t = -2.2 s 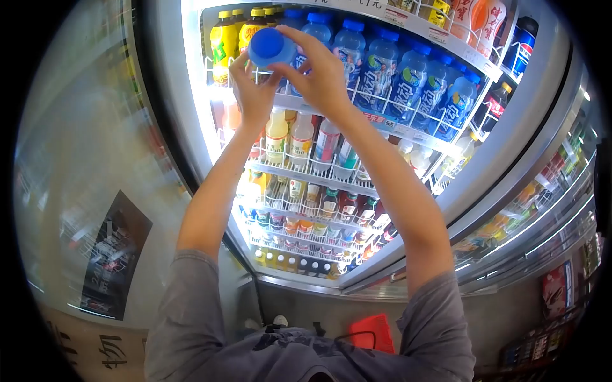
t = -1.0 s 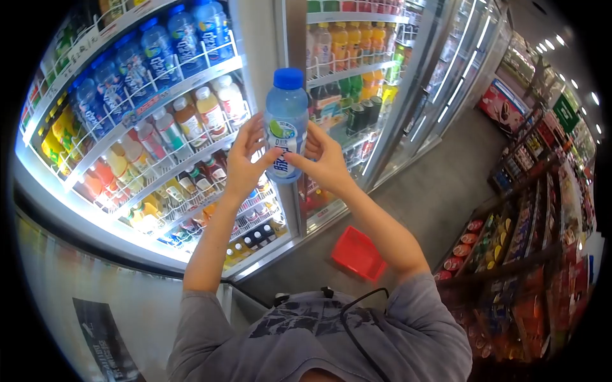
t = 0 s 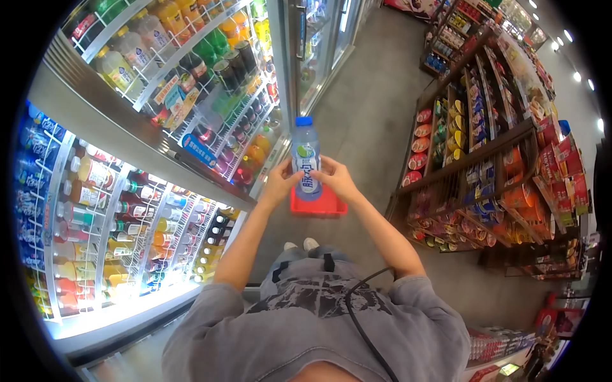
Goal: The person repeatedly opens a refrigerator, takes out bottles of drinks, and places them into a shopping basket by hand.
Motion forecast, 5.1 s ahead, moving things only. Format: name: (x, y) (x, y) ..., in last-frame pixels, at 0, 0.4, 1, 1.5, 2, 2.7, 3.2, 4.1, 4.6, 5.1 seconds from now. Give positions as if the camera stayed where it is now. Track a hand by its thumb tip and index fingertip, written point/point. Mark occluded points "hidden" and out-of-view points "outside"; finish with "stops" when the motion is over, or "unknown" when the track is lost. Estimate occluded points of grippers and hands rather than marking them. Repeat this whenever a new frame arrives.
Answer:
blue drink bottle with white and lime label: (306, 159) (298, 178) (317, 180) (319, 199) (311, 195) (304, 197) stops
left hand: (301, 173)/(298, 157) (296, 188)/(293, 179) (315, 188)/(312, 181) (318, 202)/(316, 200) (308, 199)/(307, 198) (303, 200)/(301, 202) (305, 204)/(301, 202) (277, 198)/(277, 194) (199, 211)/(200, 200) (107, 246)/(103, 233)
right hand: (313, 173)/(314, 155) (302, 187)/(301, 177) (320, 186)/(318, 180) (322, 204)/(322, 201) (312, 198)/(313, 196) (306, 200)/(308, 198) (308, 202)/(314, 197) (299, 194)/(299, 188) (228, 200)/(220, 188) (144, 223)/(135, 213)

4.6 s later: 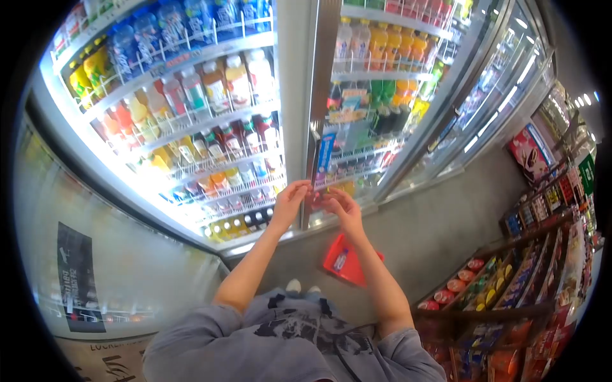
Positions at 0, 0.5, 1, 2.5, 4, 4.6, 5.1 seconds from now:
blue drink bottle with peach label: hidden (142, 37) (142, 37) (124, 48) (112, 43) (312, 38) (451, 162)
left hand: (304, 188)/(310, 183) (228, 134)/(233, 123) (143, 102)/(146, 94) (133, 53)/(121, 52) (133, 51)/(103, 50) (293, 46)/(292, 20) (444, 174)/(451, 144)
right hand: (332, 202)/(331, 189) (279, 154)/(273, 141) (171, 101)/(173, 90) (127, 41)/(130, 34) (113, 63)/(119, 27) (307, 31)/(330, 15) (458, 163)/(473, 152)

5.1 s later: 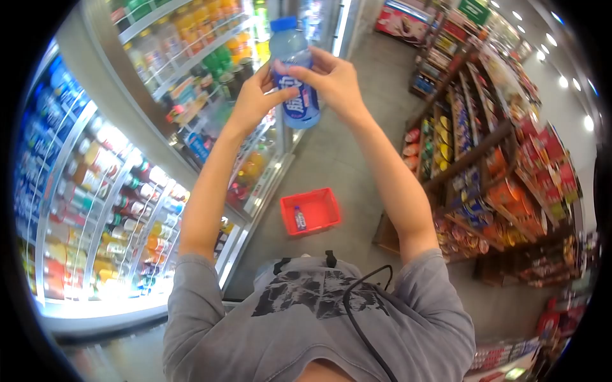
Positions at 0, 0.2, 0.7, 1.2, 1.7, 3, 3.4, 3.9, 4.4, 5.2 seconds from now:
blue drink bottle with peach label: (295, 74) (321, 109) (300, 172) (317, 181) (320, 197) (309, 216) (310, 214) stops
glass refrigerator door: (120, 353) (120, 353) (120, 353) (120, 353) (120, 353) (120, 353) (120, 353) (120, 353) (120, 353) (126, 226)
left hand: (291, 90)/(282, 61) (322, 118)/(314, 98) (299, 175)/(297, 165) (320, 185)/(312, 176) (321, 199)/(314, 196) (308, 220)/(307, 221) (310, 218)/(309, 220) (298, 194)/(296, 195) (247, 143)/(241, 139) (176, 165)/(183, 170)
right hand: (293, 72)/(308, 51) (321, 105)/(332, 89) (304, 181)/(310, 168) (321, 192)/(321, 177) (322, 203)/(324, 195) (309, 220)/(311, 217) (312, 215)/(316, 211) (315, 200)/(316, 196) (270, 140)/(267, 132) (227, 146)/(216, 146)

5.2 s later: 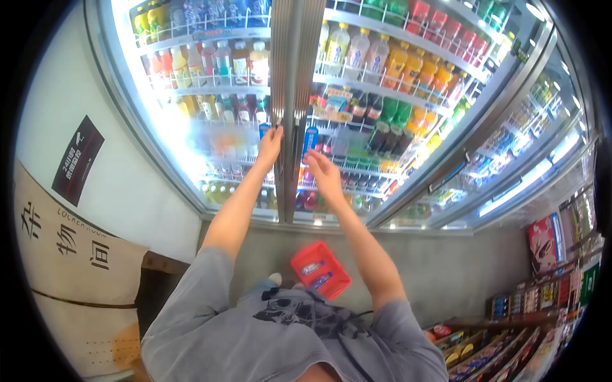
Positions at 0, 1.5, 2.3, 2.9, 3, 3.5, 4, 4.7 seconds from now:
glass refrigerator door: (215, 110) (89, 173) (78, 139) stops
left hand: (280, 128)/(282, 136) (187, 124)/(192, 121) (186, 21)/(184, 18) (203, 4)/(194, 3) (203, 5)/(194, 4) (201, 7)/outside (194, 14)/(181, 5) (190, 11)/(175, 4)
right hand: (310, 159)/(309, 151) (167, 161)/(159, 157) (215, 12)/(219, 9) (204, 10)/(210, 3) (202, 13)/(209, 4) (203, 20)/(213, 7) (204, 20)/(213, 4) (202, 15)/(211, 4)

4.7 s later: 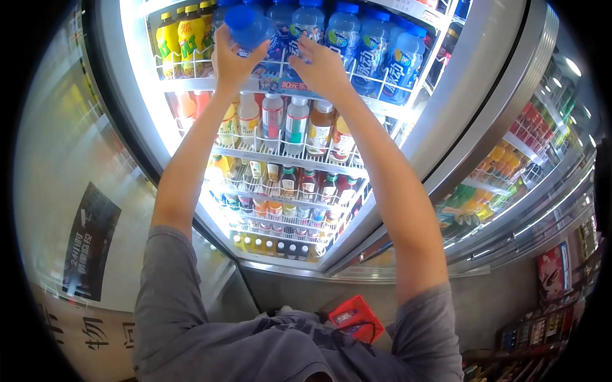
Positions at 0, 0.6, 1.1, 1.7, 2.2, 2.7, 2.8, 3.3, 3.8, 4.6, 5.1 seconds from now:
blue drink bottle with dark blue label: (251, 33) (290, 64) (453, 249) (440, 350) (405, 344) (369, 348) (367, 346) (365, 333) (359, 332) (359, 333) (364, 337)
left hand: (267, 44)/(236, 23) (296, 72)/(270, 36) (456, 274)/(468, 229) (434, 357)/(440, 343) (400, 350)/(403, 339) (365, 351)/(365, 348) (363, 349)/(363, 347) (363, 336)/(361, 335) (356, 336)/(354, 331) (356, 338)/(352, 336) (379, 340)/(377, 339)
right hand: (293, 60)/(303, 40) (308, 133)/(336, 76) (422, 281)/(461, 255) (427, 364)/(442, 353) (397, 351)/(404, 348) (363, 351)/(366, 352) (362, 349)/(365, 349) (361, 335)/(362, 338) (355, 335)/(357, 337) (353, 338)/(354, 337) (375, 352)/(378, 351)

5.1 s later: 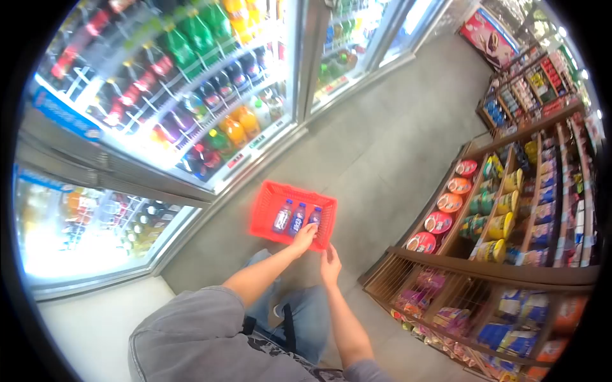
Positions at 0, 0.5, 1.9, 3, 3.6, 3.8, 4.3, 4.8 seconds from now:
left hand: (315, 227)/(316, 224) (139, 82)/(164, 67) unknown
right hand: (325, 250)/(330, 242) (203, 123)/(226, 97) unknown

